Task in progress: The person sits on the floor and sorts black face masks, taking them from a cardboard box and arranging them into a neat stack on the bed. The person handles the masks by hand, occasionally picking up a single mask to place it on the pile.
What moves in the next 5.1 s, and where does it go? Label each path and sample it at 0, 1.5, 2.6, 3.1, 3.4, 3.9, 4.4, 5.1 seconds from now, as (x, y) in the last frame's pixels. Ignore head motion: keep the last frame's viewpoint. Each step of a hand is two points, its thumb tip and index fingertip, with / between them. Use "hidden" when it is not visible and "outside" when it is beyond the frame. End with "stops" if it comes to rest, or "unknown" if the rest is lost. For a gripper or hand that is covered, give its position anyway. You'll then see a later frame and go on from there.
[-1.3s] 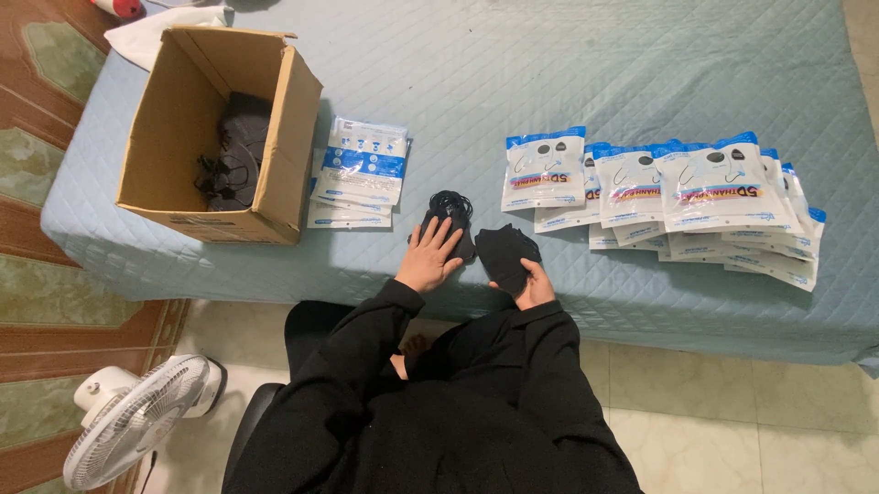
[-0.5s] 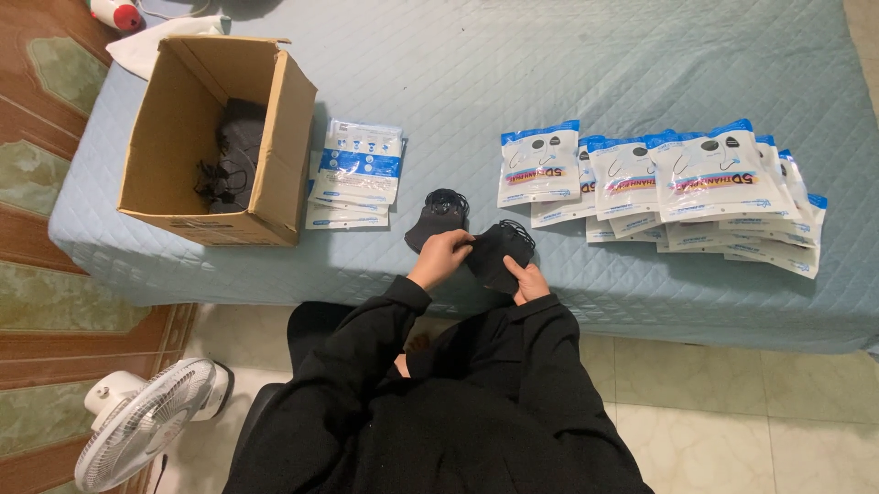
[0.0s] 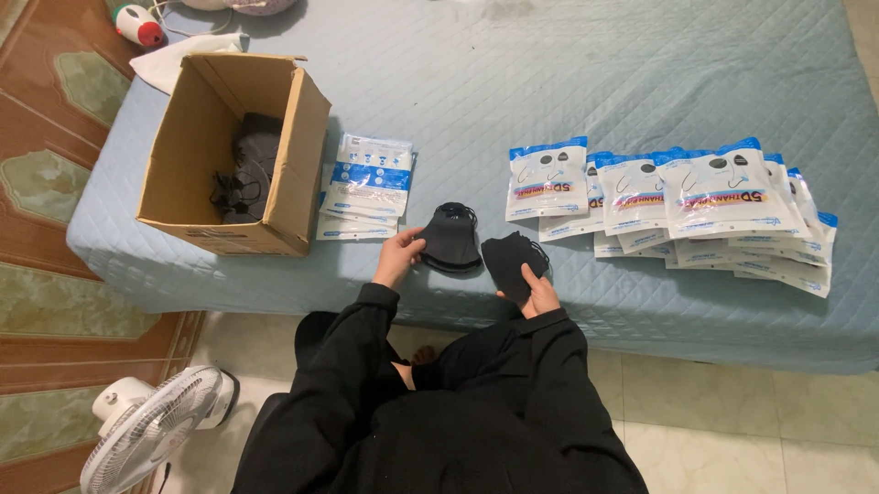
black face mask: hidden hidden hidden hidden hidden hidden (504, 273) (454, 199)
left hand: (423, 243)/(423, 231) (461, 262)/(460, 241) (413, 255)/(417, 244) (414, 255)/(418, 242) (412, 256)/(418, 240) (476, 262)/(474, 240) (478, 275)/(477, 273) (424, 210)/(420, 205)
right hand: (521, 263)/(509, 261) (519, 268)/(509, 263) (519, 270)/(510, 270) (517, 268)/(508, 275) (512, 268)/(509, 280) (504, 281)/(502, 279) (507, 278)/(509, 265) (521, 272)/(520, 260)

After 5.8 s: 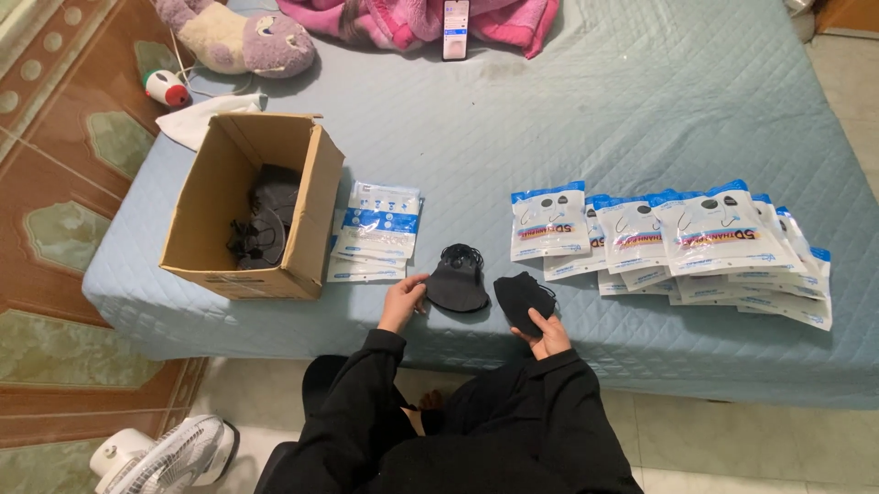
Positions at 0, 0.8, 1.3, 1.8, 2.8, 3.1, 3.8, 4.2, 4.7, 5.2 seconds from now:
left hand: (423, 287)/(427, 275) (427, 279)/(432, 278) (430, 284)/(433, 284) (432, 286)/(433, 287) (432, 288)/(434, 290) (433, 287)/(435, 289) (432, 285)/(432, 285) (423, 285)/(426, 277) (451, 315)/(426, 267) (448, 315)/(427, 268)

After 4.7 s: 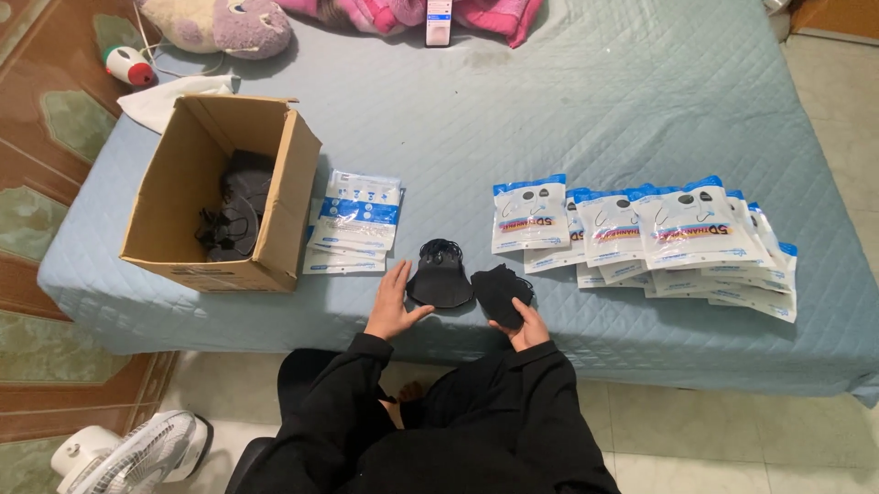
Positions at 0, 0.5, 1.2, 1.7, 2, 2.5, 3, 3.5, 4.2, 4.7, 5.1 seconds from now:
black face mask: hidden hidden hidden hidden hidden hidden hidden hidden (491, 298) (439, 268) (438, 277)
left hand: (435, 309)/(410, 261) (432, 309)/(411, 261) (430, 308)/(411, 262) (428, 305)/(412, 264) (427, 306)/(422, 271) (427, 304)/(430, 278) (430, 305)/(431, 278) (456, 289)/(452, 263) (467, 300)/(464, 296) (417, 277)/(416, 264) (411, 287)/(413, 271)

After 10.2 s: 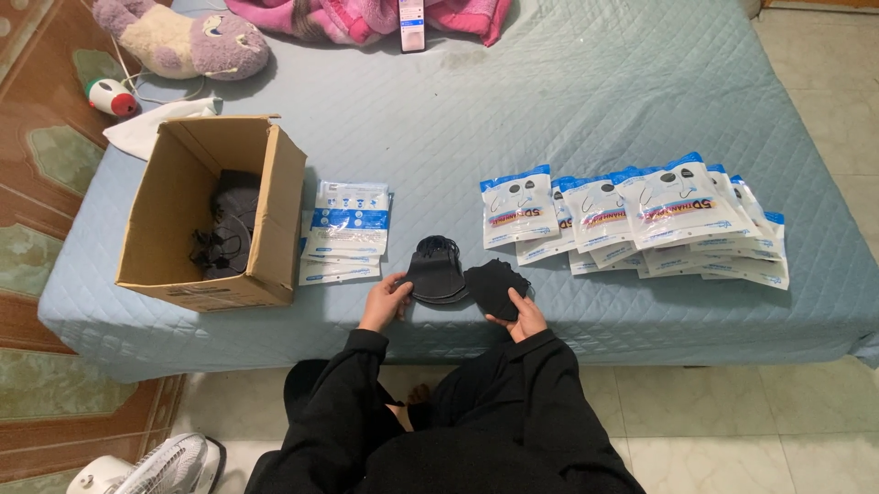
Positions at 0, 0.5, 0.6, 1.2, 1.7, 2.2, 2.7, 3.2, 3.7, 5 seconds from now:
black face mask: hidden hidden hidden (484, 300) (467, 296) (434, 275) stops
left hand: (410, 285)/(408, 275) (406, 285)/(403, 274) (402, 288)/(401, 276) (457, 300)/(457, 285) (440, 295)/(443, 286) (404, 282)/(405, 271) stops
right hand: (509, 288)/(502, 283) (512, 286)/(503, 282) (510, 288)/(501, 282) (492, 302)/(486, 293) (499, 292)/(492, 289) (511, 285)/(503, 285) (510, 288)/(500, 287) (508, 288)/(500, 284) (509, 286)/(504, 285) (514, 283)/(501, 282)

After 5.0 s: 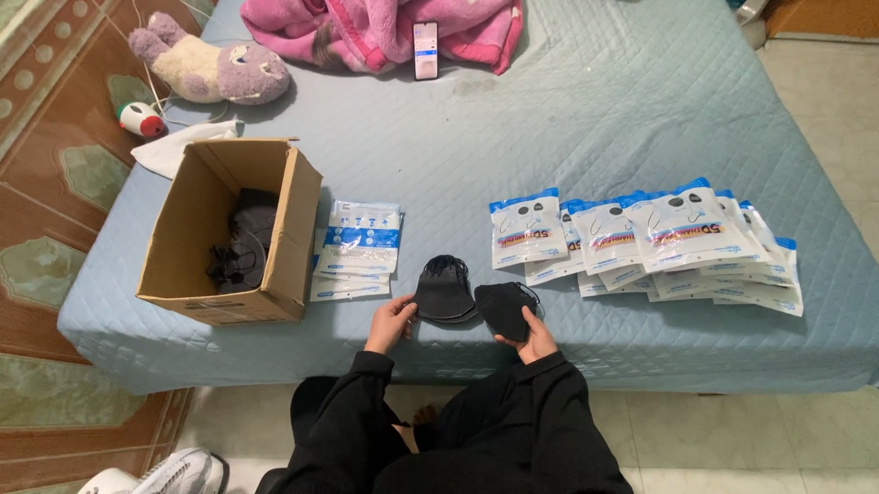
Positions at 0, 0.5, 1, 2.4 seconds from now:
black face mask: (505, 310) (501, 310) (491, 313) (440, 298)
left hand: (415, 305)/(414, 297) (406, 303)/(406, 292) (461, 310)/(457, 287) (417, 306)/(411, 290)
right hand: (521, 304)/(508, 303) (513, 308)/(504, 306) (502, 314)/(496, 313) (516, 312)/(512, 302)

